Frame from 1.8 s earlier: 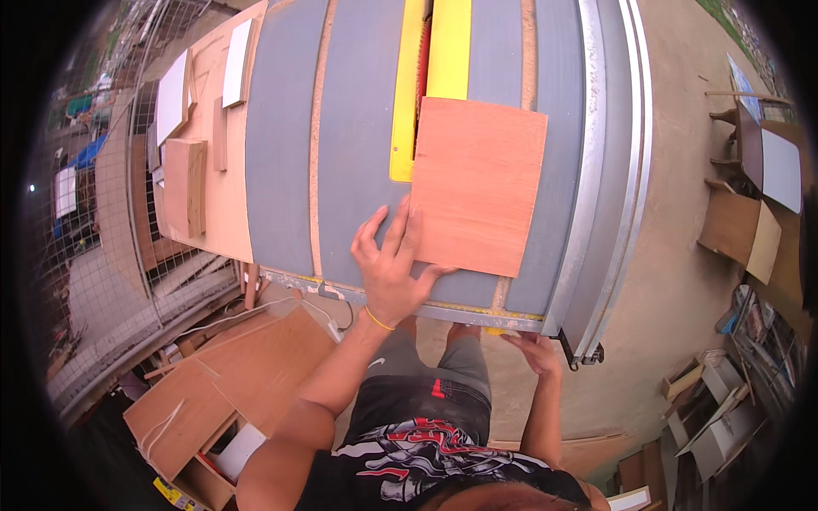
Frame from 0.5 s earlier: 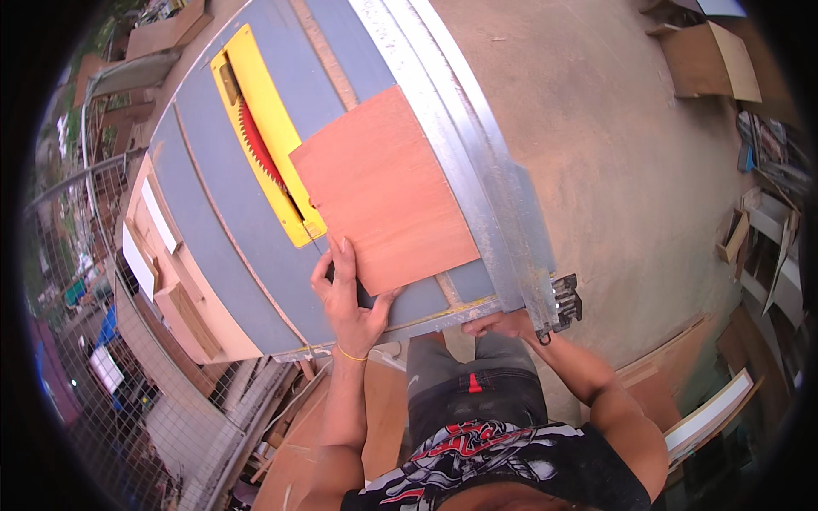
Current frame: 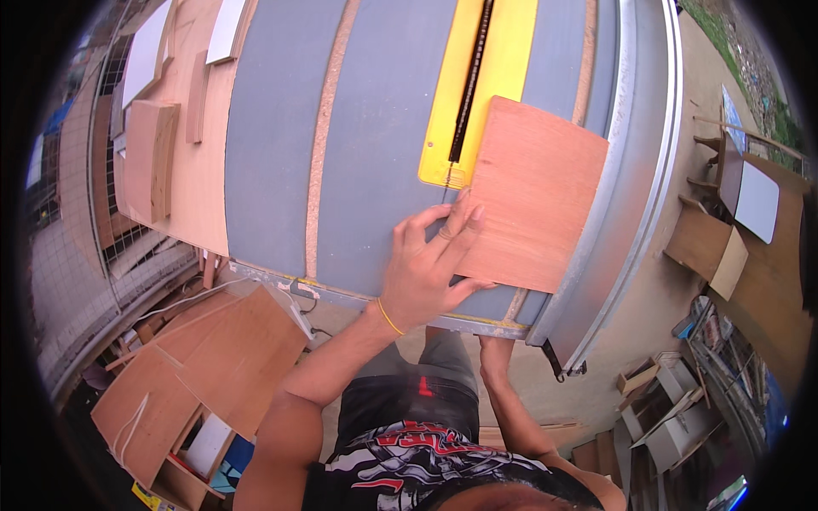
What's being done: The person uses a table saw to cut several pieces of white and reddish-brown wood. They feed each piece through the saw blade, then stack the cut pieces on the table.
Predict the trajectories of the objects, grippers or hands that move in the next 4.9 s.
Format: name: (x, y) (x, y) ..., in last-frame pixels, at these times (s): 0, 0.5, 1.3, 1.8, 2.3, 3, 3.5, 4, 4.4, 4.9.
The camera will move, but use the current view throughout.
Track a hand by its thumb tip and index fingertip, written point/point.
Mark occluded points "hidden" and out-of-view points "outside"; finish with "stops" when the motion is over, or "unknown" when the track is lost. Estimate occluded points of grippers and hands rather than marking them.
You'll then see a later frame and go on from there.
metal table saw fence: (635, 192) (622, 186) (622, 202) (621, 184) (628, 185) (629, 175) (630, 170) stops
left hand: (484, 288)/(480, 210) (484, 292)/(486, 213) (476, 286)/(477, 209) (473, 284)/(474, 205) (475, 287)/(478, 207) (471, 274)/(474, 206) (479, 284)/(477, 208) stops
right hand: (477, 323)/(485, 316) (486, 342)/(479, 322) (488, 338)/(486, 322) (488, 341)/(489, 337) (490, 340)/(493, 331) stops

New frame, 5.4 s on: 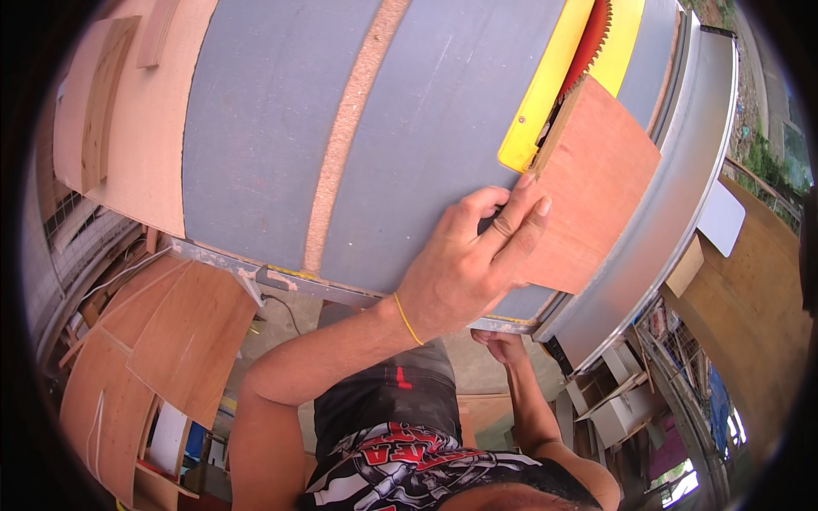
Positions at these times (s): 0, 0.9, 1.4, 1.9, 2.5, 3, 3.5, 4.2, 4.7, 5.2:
reddish-brown plywood board: (591, 185) (591, 184) (591, 184) (590, 185) (568, 189) (552, 179) (589, 206) (545, 246) (327, 258) (75, 111)
metal table saw fence: (683, 194) (683, 195) (682, 196) (680, 195) (661, 190) stops
left hand: (516, 281)/(541, 203) (516, 282)/(541, 204) (518, 281)/(542, 203) (515, 279)/(541, 204) (515, 278)/(520, 196) (489, 250)/(511, 185) (512, 266)/(535, 190) (481, 308)/(501, 252) (318, 315)/(271, 275) (86, 169)/(66, 122)
right hand: (486, 332)/(483, 310) (484, 327)/(487, 316) (485, 325)/(488, 319) (484, 325)/(489, 320) (547, 294)/(550, 278) (555, 211)/(567, 196) (634, 176)/(656, 141) (555, 210)/(603, 162) (390, 182)/(429, 103) (114, 32)/outside

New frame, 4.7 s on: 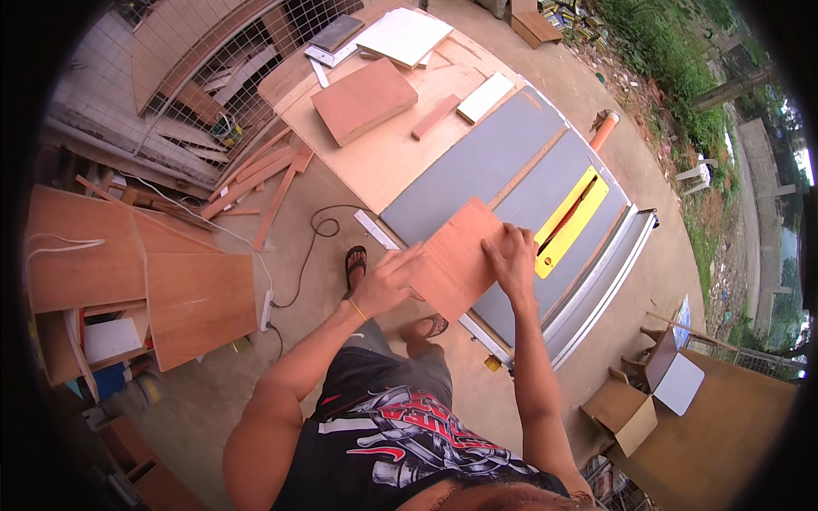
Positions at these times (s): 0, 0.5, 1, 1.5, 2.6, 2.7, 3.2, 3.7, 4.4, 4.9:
reddish-brown plywood board: (458, 257) (357, 99) stops
white laminated board: (404, 36) (404, 36) (405, 34) (395, 28) (462, 396) (448, 403) (375, 388) (435, 316) (482, 325) (497, 329)
left hand: (416, 294)/(426, 253) (317, 125)/(334, 88) (274, 143)/(274, 127) (296, 77)/(303, 53) (432, 399)/(437, 367) (424, 411)/(430, 377) (329, 284)/(360, 292) (401, 324)/(405, 313) (407, 292)/(413, 286) (410, 236)/(421, 236)
right hand: (486, 245)/(507, 226) (398, 90)/(417, 84) (422, 57)/(433, 72) (421, 104)/(431, 94) (477, 386)/(466, 366) (470, 388)/(457, 369) (458, 397)/(443, 381) (488, 359)/(500, 348) (511, 307)/(532, 292) (523, 311)/(541, 295)

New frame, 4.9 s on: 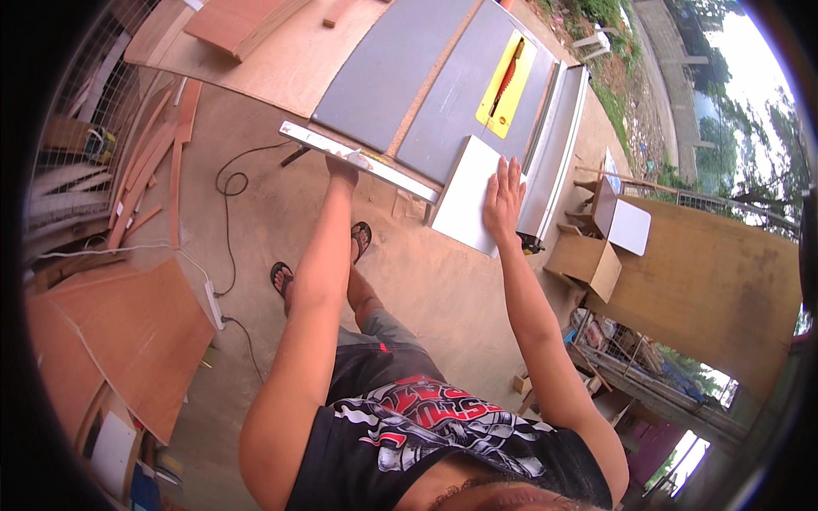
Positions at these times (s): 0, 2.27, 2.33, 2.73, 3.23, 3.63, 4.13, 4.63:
white laminated board: (476, 195) (473, 172) (473, 170) (485, 144) (489, 132) (492, 125) (495, 122) (499, 121)
left hand: (322, 147)/(333, 141) (413, 205)/(425, 195) (414, 200)/(427, 190) (434, 167)/(440, 161) (440, 155)/(445, 149) (444, 148)/(450, 141) (447, 141)/(454, 136) (446, 140)/(452, 134)
right hand: (487, 169)/(497, 148) (486, 155)/(495, 137) (488, 151)/(496, 134) (498, 127)/(505, 113) (503, 117)/(507, 104) (507, 111)/(511, 98) (507, 109)/(514, 96) (477, 165)/(498, 124)

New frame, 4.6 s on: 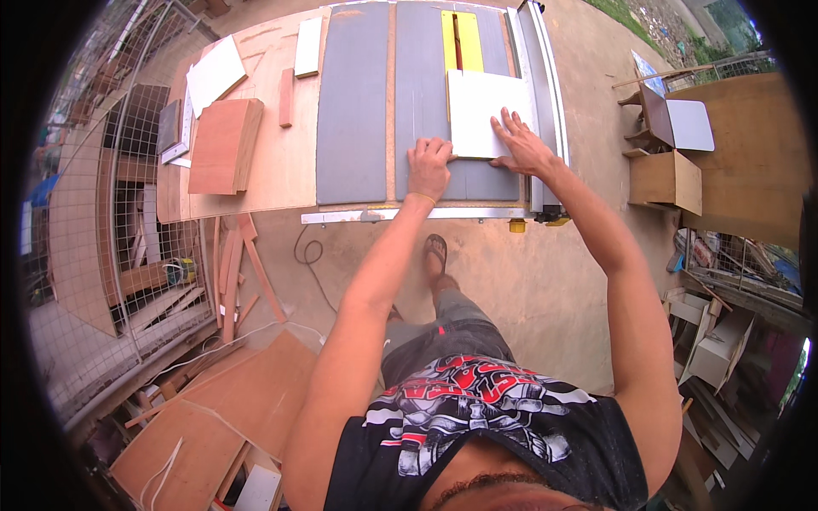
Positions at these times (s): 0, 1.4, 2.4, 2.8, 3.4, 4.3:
white laminated board: (489, 115) (486, 88) (485, 73) (484, 68) (483, 62) (483, 57)
left hand: (450, 157)/(452, 150) (450, 128)/(451, 123) (450, 110)/(452, 105) (448, 104)/(451, 101) (448, 97)/(451, 94) (450, 90)/(450, 86)
right hand: (492, 164)/(493, 116) (497, 138)/(495, 94) (496, 120)/(495, 78) (496, 116)/(494, 73) unknown

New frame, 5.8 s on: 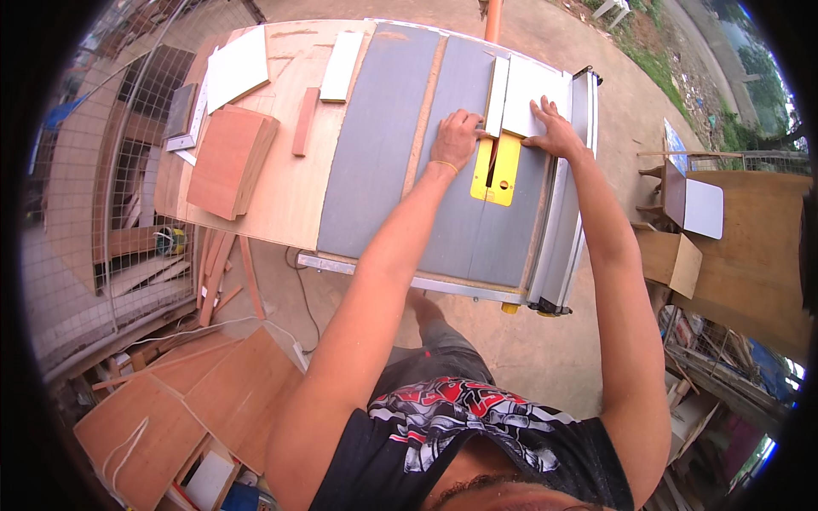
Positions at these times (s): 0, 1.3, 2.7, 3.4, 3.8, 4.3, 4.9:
white laminated board: (532, 100) (537, 68) (382, 7) (264, 147) stops
white laminated board: (238, 68) (238, 68) (238, 68) (245, 67) (240, 51) (192, 136) (436, 292)
narrow white wood strip: (496, 97) (483, 77) (399, 86) stops
left hand: (482, 132)/(480, 122) (453, 110)/(450, 98) (273, 295)/(265, 286) (240, 93)/(239, 97) (226, 86)/(226, 80) (125, 163)/(154, 130) (412, 322)/(413, 300)
right hand: (527, 145)/(532, 102) (530, 107)/(533, 67) (372, 0)/outside (252, 69)/(278, 57) (255, 53)/(282, 37) (263, 110)/(271, 91) (462, 282)/(469, 272)

